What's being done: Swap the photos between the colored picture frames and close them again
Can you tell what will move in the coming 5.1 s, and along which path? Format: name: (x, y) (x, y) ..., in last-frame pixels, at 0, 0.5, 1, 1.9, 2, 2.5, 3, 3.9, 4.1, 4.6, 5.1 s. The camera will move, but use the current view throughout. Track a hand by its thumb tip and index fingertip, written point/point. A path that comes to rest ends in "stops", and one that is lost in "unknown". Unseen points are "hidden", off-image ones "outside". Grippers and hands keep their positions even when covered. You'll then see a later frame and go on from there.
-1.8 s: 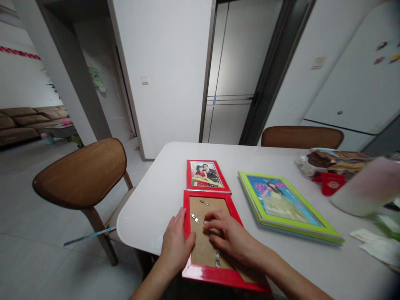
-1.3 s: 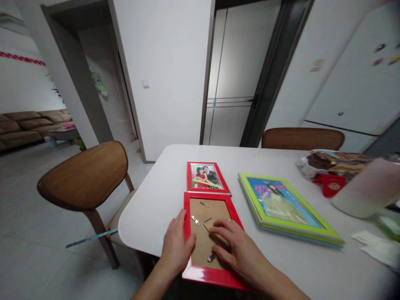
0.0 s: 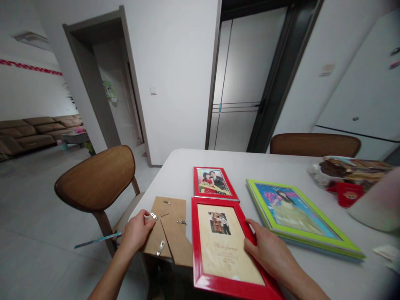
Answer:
larger red picture frame: (224, 240) (232, 237) (231, 240) stops
brown backing board with clips: (168, 228) (163, 226) (163, 226) (163, 226) (163, 226) (163, 226) (163, 226) (163, 226) (163, 226) (167, 228) (233, 238)
purple wedding photo with cream paper back: (224, 240) (231, 234) (190, 233) (196, 235) (196, 234) (195, 205) (242, 243) (233, 238) (232, 241) (233, 242) hidden
left hand: (152, 219)/(150, 217) (270, 297)/(250, 239) (170, 246)/(165, 226) (190, 276)/(199, 245) (192, 276)/(203, 246) (180, 218)/(182, 209) (215, 259)/(212, 233) (220, 265)/(224, 246) (211, 268)/(215, 245) (148, 253)/(154, 234) (220, 273)/(221, 251)
right hand: (247, 235)/(244, 218) (253, 226)/(255, 206) (258, 234)/(254, 220) (234, 241)/(229, 229) (225, 241)/(220, 226) (217, 230)/(209, 227) (253, 229)/(242, 217) (245, 221)/(242, 224) (244, 222)/(245, 221) (170, 261)/(171, 234) (256, 270)/(244, 246)

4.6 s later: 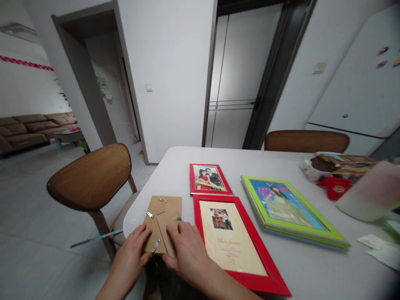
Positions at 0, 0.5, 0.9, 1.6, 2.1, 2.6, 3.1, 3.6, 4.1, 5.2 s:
larger red picture frame: (228, 237) (228, 237) (228, 237) (228, 234) (228, 234) (227, 235) (228, 234) (227, 235) (229, 235) (290, 198)
brown backing board with clips: (162, 225) (227, 233) (230, 233) (227, 234) (227, 234) (227, 234) (227, 234) (227, 234) (229, 234) hidden
purple wedding photo with cream paper back: (228, 237) hidden hidden hidden hidden hidden hidden hidden hidden (291, 197)
left hand: (145, 250)/(151, 231) (215, 267)/(216, 245) (218, 264)/(223, 254) (231, 297)/(223, 264) (228, 297)/(220, 268) (228, 298)/(221, 267) (228, 298)/(221, 267) (228, 297)/(221, 269) outside/(233, 269) (273, 212)/(267, 192)
right hand: (166, 257)/(167, 231) (249, 263)/(239, 241) (254, 265)/(243, 244) (244, 226)/(241, 231) (229, 225)/(223, 225) (208, 229)/(210, 237) (217, 201)/(218, 205) (241, 263)/(226, 264) (255, 248)/(243, 235) (309, 197)/(308, 192)

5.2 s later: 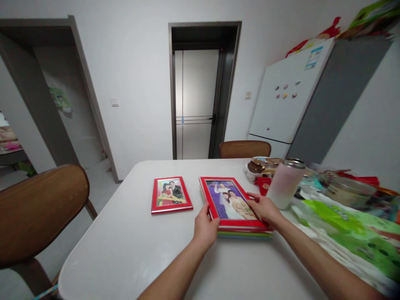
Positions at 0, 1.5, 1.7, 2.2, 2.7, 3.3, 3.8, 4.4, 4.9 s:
smaller red picture frame: (171, 193) (147, 235) (157, 237) (163, 243) (163, 240) (164, 243) (163, 244) (164, 243) (163, 240)
brown backing board with clips: hidden (131, 242) (144, 240) (152, 245) (153, 243) stops
left hand: (218, 219)/(213, 200) (116, 254)/(117, 233) (126, 274)/(125, 250) (135, 290)/(137, 262) (146, 293)/(148, 274) (144, 294)/(145, 279) (146, 297)/(146, 281) (148, 298)/(148, 282) (149, 292)/(149, 273)
right hand: (245, 199)/(245, 194) (166, 258)/(163, 233) (163, 271)/(161, 249) (171, 275)/(165, 259) (155, 264)/(151, 269) (178, 229)/(176, 234) (144, 237)/(145, 242) (158, 220)/(157, 219) (167, 247)/(165, 233)

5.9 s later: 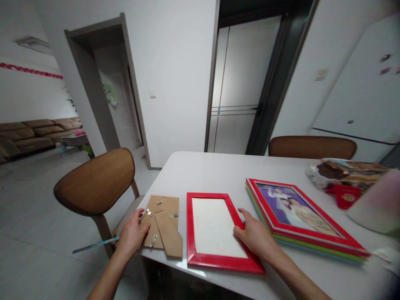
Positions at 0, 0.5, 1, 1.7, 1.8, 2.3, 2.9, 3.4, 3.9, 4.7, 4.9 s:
smaller red picture frame: (216, 228) (223, 231) stops
brown backing board with clips: (162, 223) (160, 223) (160, 223) (160, 223) (160, 223) (160, 223) (160, 223) (160, 223) (162, 224) (223, 231) (222, 230)
photo of couple in red dress and dark suit: (215, 227) (212, 214) (192, 228) (190, 221) (192, 209) (223, 224) (229, 230) (225, 229) (224, 231) hidden hidden
left hand: (149, 222)/(147, 210) (231, 245)/(237, 228) (166, 240)/(165, 224) (196, 255)/(203, 225) (191, 237)/(197, 214) (200, 229)/(193, 213) (213, 258)/(213, 236) (217, 264)/(218, 242) (153, 262)/(153, 231) (222, 264)/(219, 238) (220, 260)/(220, 245)
right hand: (239, 226)/(238, 208) (236, 218)/(240, 199) (247, 231)/(243, 218) (202, 214)/(207, 200) (204, 206)/(207, 193) (235, 221)/(230, 204) (239, 220)/(234, 209) (236, 219)/(232, 213) (187, 241)/(184, 227) (248, 256)/(237, 235) (245, 257)/(236, 238)

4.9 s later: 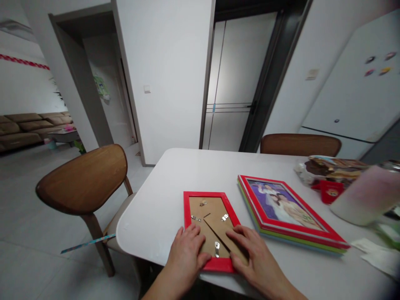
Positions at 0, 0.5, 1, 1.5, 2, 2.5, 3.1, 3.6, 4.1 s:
smaller red picture frame: (211, 227) (211, 228) (210, 229) (209, 228) (208, 230) (208, 231) (210, 233) (210, 224) (268, 191)
brown backing board with clips: (211, 227) (210, 227) (210, 227) (210, 227) (210, 227) (210, 227) (211, 235) (210, 224) hidden
left hand: (209, 257)/(209, 241) (215, 276)/(209, 258) (208, 275)/(205, 260) (206, 279)/(202, 259) (205, 280)/(201, 259) (206, 285)/(201, 262) (206, 284)/(200, 262) (210, 271)/(198, 259) (254, 203)/(224, 180)
right hand: (234, 252)/(226, 234) (227, 220)/(221, 219) (221, 247)/(211, 240) (210, 251)/(206, 254) (218, 255)/(204, 253) (190, 226)/(194, 232) (202, 200)/(202, 203) (233, 200)/(228, 197) (284, 195)/(273, 180)

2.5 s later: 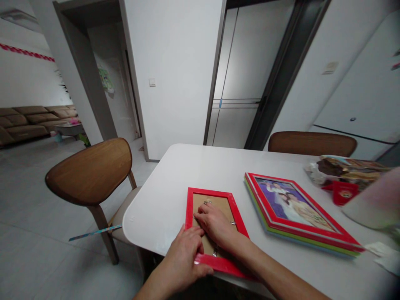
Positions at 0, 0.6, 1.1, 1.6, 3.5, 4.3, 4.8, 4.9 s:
smaller red picture frame: (216, 227) (217, 229) (217, 220) (280, 189) (213, 170) stops
photo of couple in red dress and dark suit: hidden hidden hidden (277, 188) (213, 168) stops
left hand: (212, 279)/(207, 257) (211, 278)/(206, 256) (217, 266)/(204, 253) (271, 200)/(236, 176) (237, 171)/(214, 146) (199, 161)/(216, 191) (195, 173)/(207, 197) (204, 182)/(208, 198)
right hand: (196, 221)/(199, 227) (208, 196)/(207, 199) (241, 197)/(236, 194) (299, 194)/(286, 178) (248, 168)/(256, 143) (244, 163)/(234, 191) (215, 175)/(212, 186) (212, 186)/(211, 178)

